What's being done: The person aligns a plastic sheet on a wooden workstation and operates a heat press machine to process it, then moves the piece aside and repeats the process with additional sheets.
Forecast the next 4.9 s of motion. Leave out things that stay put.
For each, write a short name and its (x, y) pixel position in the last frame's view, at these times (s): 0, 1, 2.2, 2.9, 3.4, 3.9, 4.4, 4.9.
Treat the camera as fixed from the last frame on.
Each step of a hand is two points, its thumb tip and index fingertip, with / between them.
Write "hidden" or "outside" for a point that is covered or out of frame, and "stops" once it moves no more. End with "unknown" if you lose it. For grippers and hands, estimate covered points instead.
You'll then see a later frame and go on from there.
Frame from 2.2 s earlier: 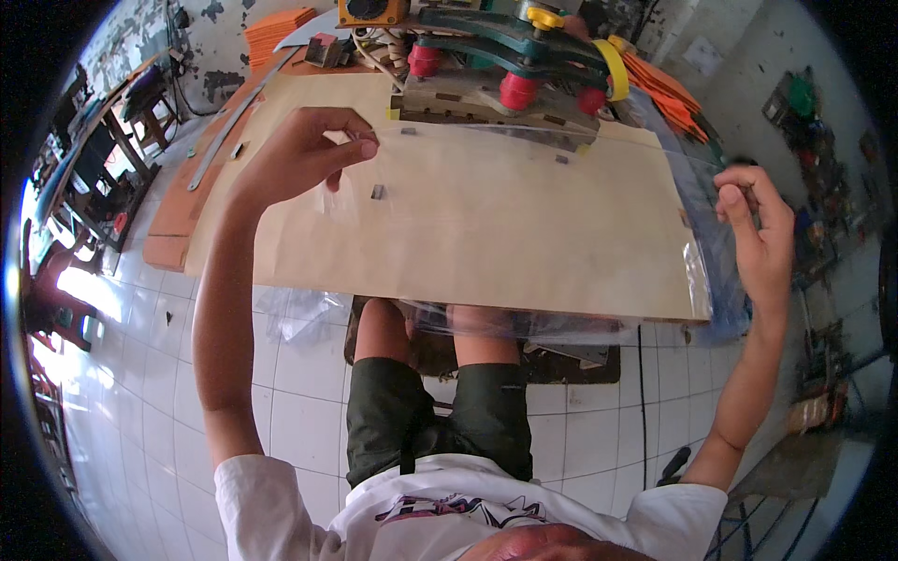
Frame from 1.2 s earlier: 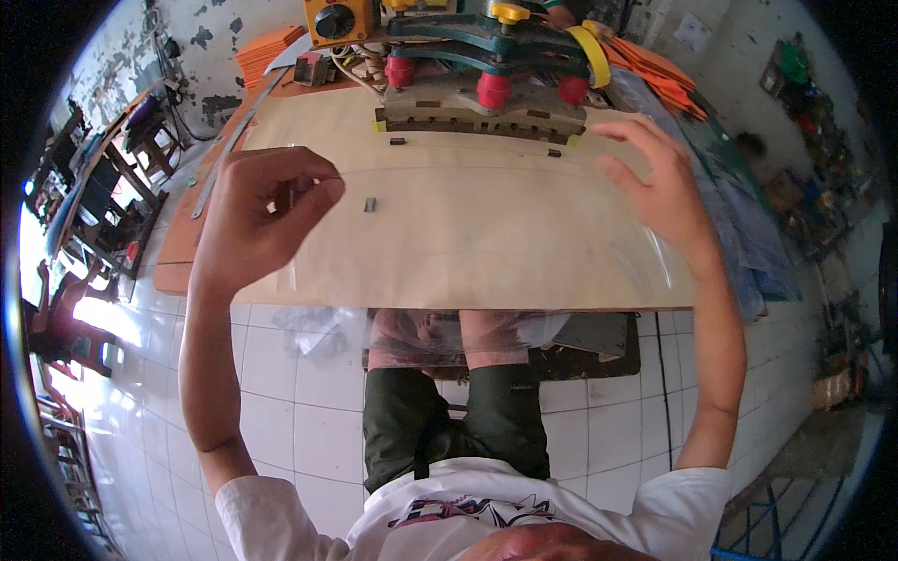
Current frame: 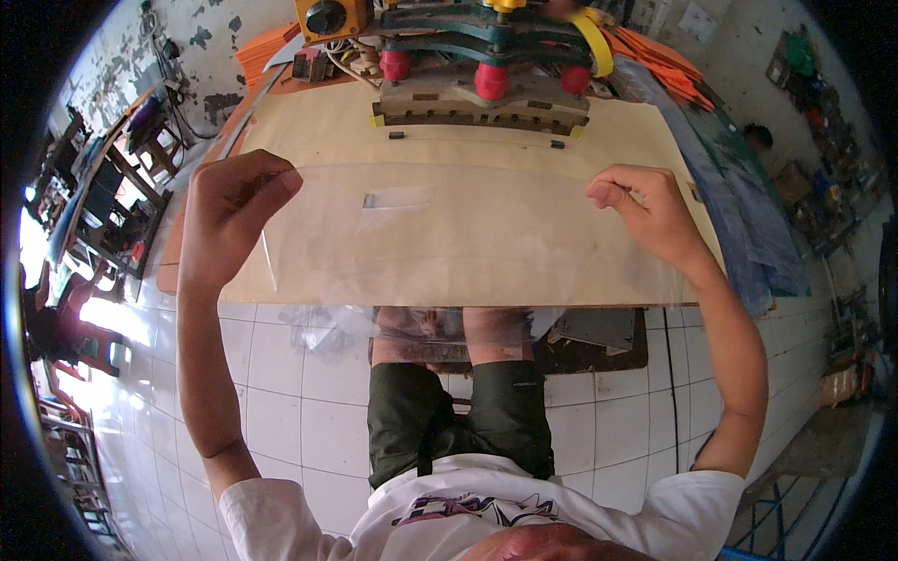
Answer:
clear plastic sheet: (452, 255) (454, 246) (477, 251) (472, 239) (470, 243) stops
left hand: (291, 179)/(287, 186) (291, 173)/(289, 184) (343, 169)/(345, 172) (338, 185)/(337, 190) (349, 180)/(348, 186) stops
right hand: (597, 191)/(596, 192) (628, 164)/(621, 170) (580, 162)/(579, 162) (561, 188)/(568, 185) stops

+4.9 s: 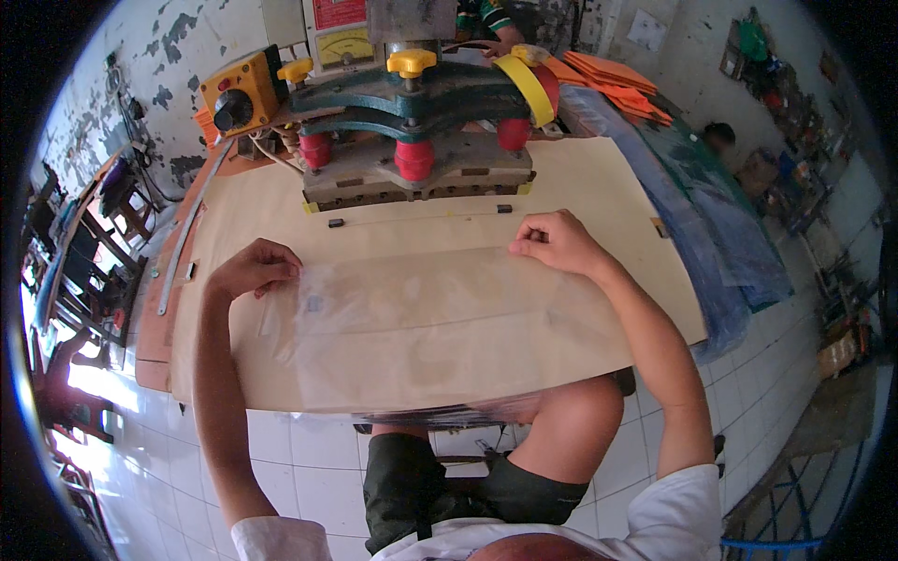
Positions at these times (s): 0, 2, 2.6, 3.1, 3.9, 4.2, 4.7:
clear plastic sheet: (424, 332) (417, 325) (411, 316) (401, 313) (436, 321) stops
left hand: (293, 273)/(297, 276) (259, 259)/(255, 261) (242, 253)/(237, 252) (235, 246)/(231, 236) unknown
right hand: (515, 248)/(523, 244) (595, 215)/(600, 216) (564, 214)/(565, 206) (578, 200)/(578, 181) (533, 237)/(536, 197) stops

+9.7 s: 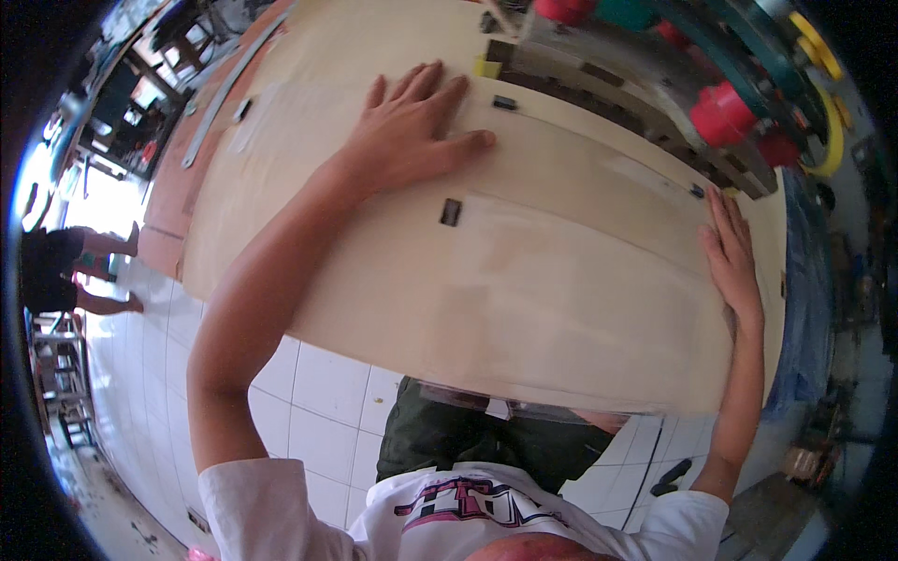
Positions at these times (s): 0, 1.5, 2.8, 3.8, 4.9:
clear plastic sheet: (544, 252) (566, 262) stops
right hand: (707, 230)/(713, 190) (690, 235)/(708, 196) (682, 228)/(702, 190) (684, 230)/(703, 191) unknown

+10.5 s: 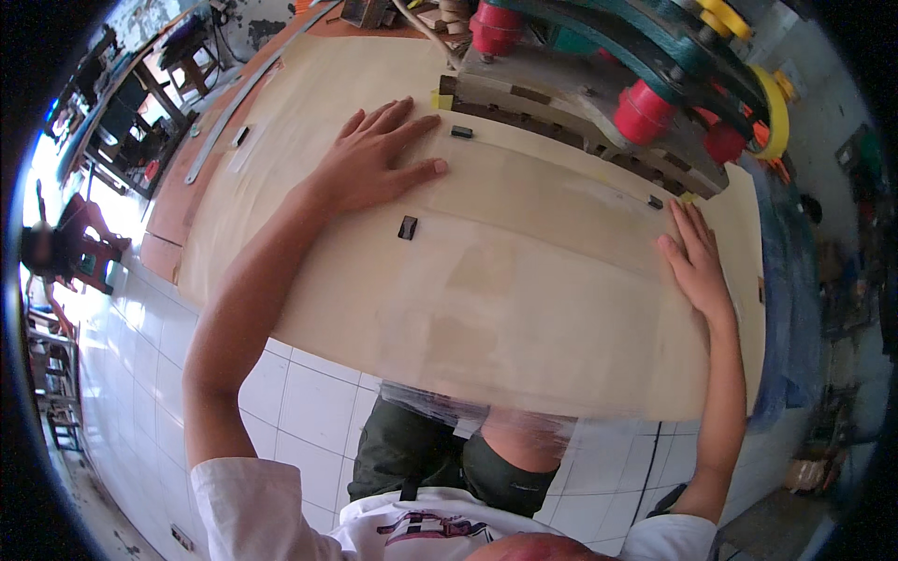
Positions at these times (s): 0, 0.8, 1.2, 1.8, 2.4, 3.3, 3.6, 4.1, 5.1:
clear plastic sheet: (498, 271) (506, 270) (510, 273) (507, 271) (529, 285) (537, 291) (539, 286) (541, 283) (509, 276)
left hand: (441, 168)/(431, 115) (446, 168)/(435, 113) (447, 169)/(438, 114) (431, 171)/(424, 115) (391, 137)/(398, 122) (398, 142)/(396, 127) (408, 146)/(406, 116) (403, 149)/(401, 117) (408, 147)/(393, 138)
right hand: (663, 238)/(674, 200) (679, 236)/(683, 203) (680, 236)/(683, 202) (669, 242)/(680, 206) (697, 232)/(704, 211) (747, 314)/(760, 300) (740, 312)/(744, 303) (783, 301)/(786, 293) (592, 313)/(578, 267)

